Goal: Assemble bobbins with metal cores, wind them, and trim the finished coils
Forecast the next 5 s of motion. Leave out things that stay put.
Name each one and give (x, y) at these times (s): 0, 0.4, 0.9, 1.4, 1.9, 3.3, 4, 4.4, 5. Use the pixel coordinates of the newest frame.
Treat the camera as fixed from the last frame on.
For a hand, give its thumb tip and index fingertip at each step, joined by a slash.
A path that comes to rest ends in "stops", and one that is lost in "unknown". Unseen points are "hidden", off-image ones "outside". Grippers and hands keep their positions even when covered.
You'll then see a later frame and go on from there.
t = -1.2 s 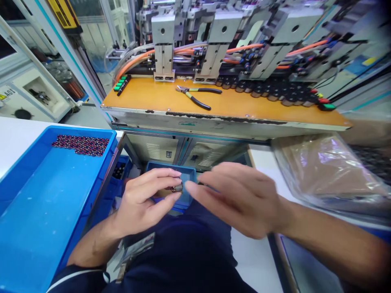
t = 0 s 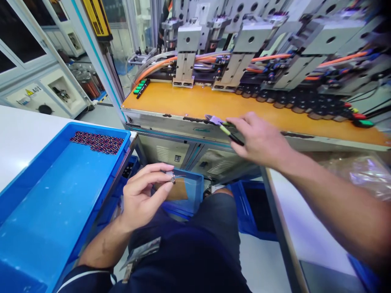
green-and-black cutting pliers: (225, 130) (220, 218) (203, 206) (201, 204) (201, 204) (203, 211) (204, 173) (179, 100) (174, 99)
copper-wound coil: (170, 176) (174, 173) (175, 176) (174, 175) (176, 177) (174, 183) (135, 206) (81, 173) (85, 151)
left hand: (170, 186)/(174, 179) (174, 182)/(178, 175) (174, 185)/(179, 178) (173, 185)/(178, 178) (175, 186)/(180, 180) (172, 195)/(163, 184) (135, 215)/(133, 200) (85, 168)/(83, 168) (89, 147)/(87, 146)
right hand: (227, 142)/(223, 125) (225, 247)/(216, 202) (207, 232)/(199, 193) (205, 229)/(195, 193) (201, 222)/(188, 192) (208, 236)/(196, 198) (205, 182)/(194, 160) (177, 104)/(181, 96) (173, 103)/(175, 96)

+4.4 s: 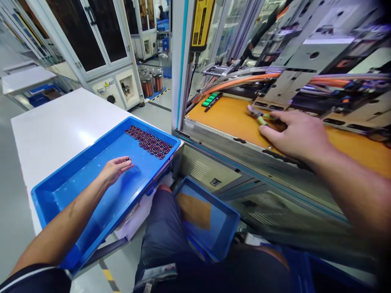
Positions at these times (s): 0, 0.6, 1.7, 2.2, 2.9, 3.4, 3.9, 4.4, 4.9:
green-and-black cutting pliers: (263, 120) (253, 116) (285, 98) stops
copper-wound coil: (129, 163) (134, 142) hidden hidden hidden hidden hidden hidden hidden
left hand: (134, 161)/(131, 159) (139, 140)/(137, 137) unknown
right hand: (261, 126)/(267, 116) (253, 121)/(257, 114) unknown

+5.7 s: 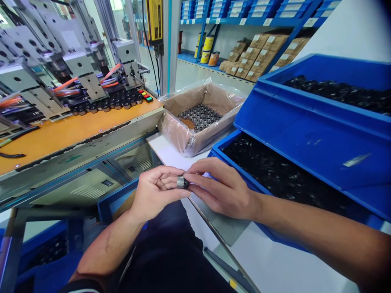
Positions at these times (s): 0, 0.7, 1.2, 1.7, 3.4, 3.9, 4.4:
silver metal core: (181, 181) (181, 181) (179, 183) (179, 182) (158, 173) (164, 177) (165, 170)
left hand: (192, 198)/(183, 174) (191, 198)/(183, 174) (189, 198)/(182, 175) (189, 198)/(182, 174) (156, 177)/(160, 172) (178, 183)/(169, 168) (175, 183)/(170, 164)
right hand: (191, 185)/(185, 179) (190, 186)/(186, 179) (188, 186)/(185, 179) (189, 185)/(185, 180) (241, 126)/(233, 119) unknown

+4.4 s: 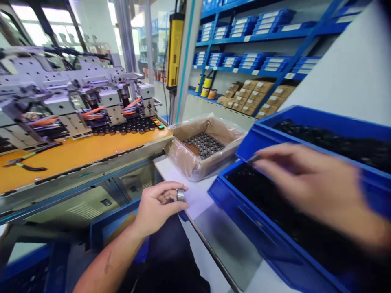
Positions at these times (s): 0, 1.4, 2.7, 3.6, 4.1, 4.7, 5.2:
silver metal core: (181, 195) (206, 216) (206, 214) (140, 127) hidden hidden hidden
black plastic bobbin half: (252, 160) (206, 211) (206, 210) hidden hidden hidden hidden
silver metal core: hidden hidden hidden hidden hidden (205, 140) (182, 192)
left hand: (191, 208)/(186, 189) (211, 228)/(211, 207) (208, 224)/(210, 211) (145, 128)/(143, 123) unknown
right hand: (261, 161)/(258, 160) (213, 216)/(209, 210) (213, 220)/(209, 213) (237, 190)/(236, 194) (244, 185)/(239, 191) unknown

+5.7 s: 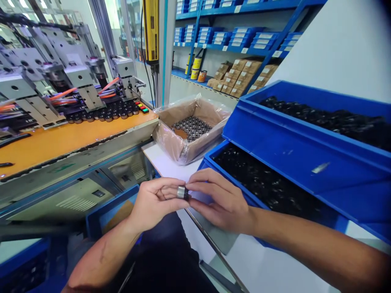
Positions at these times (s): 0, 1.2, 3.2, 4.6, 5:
silver metal core: (181, 192) (186, 194) (168, 192) (154, 183) (183, 192)
black plastic bobbin half: hidden hidden hidden (245, 134) (205, 199)
left hand: (190, 210)/(185, 184) (195, 210)/(190, 184) (172, 196)/(171, 187) (164, 193)/(158, 176) (194, 207)/(189, 185)

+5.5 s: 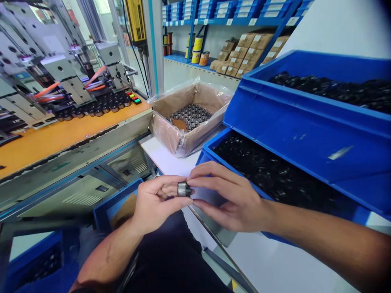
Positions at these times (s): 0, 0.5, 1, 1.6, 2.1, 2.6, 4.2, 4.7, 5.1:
silver metal core: (181, 189) (181, 194) (184, 195) (186, 192) (186, 189) (97, 135) hidden hidden hidden
silver metal core: hidden hidden hidden hidden hidden hidden hidden (188, 116) (129, 177)
left hand: (194, 205)/(188, 181) (192, 212)/(187, 185) (198, 212)/(188, 186) (196, 205)/(189, 184) (187, 201)/(186, 178) (107, 141)/(103, 137) (191, 128)/(188, 124) (185, 121)/(188, 119) (136, 187)/(135, 167)
right hand: (197, 196)/(189, 189) (191, 203)/(188, 193) (194, 204)/(188, 194) (194, 196)/(189, 191) (194, 194)/(189, 186) (213, 161)/(208, 151) unknown

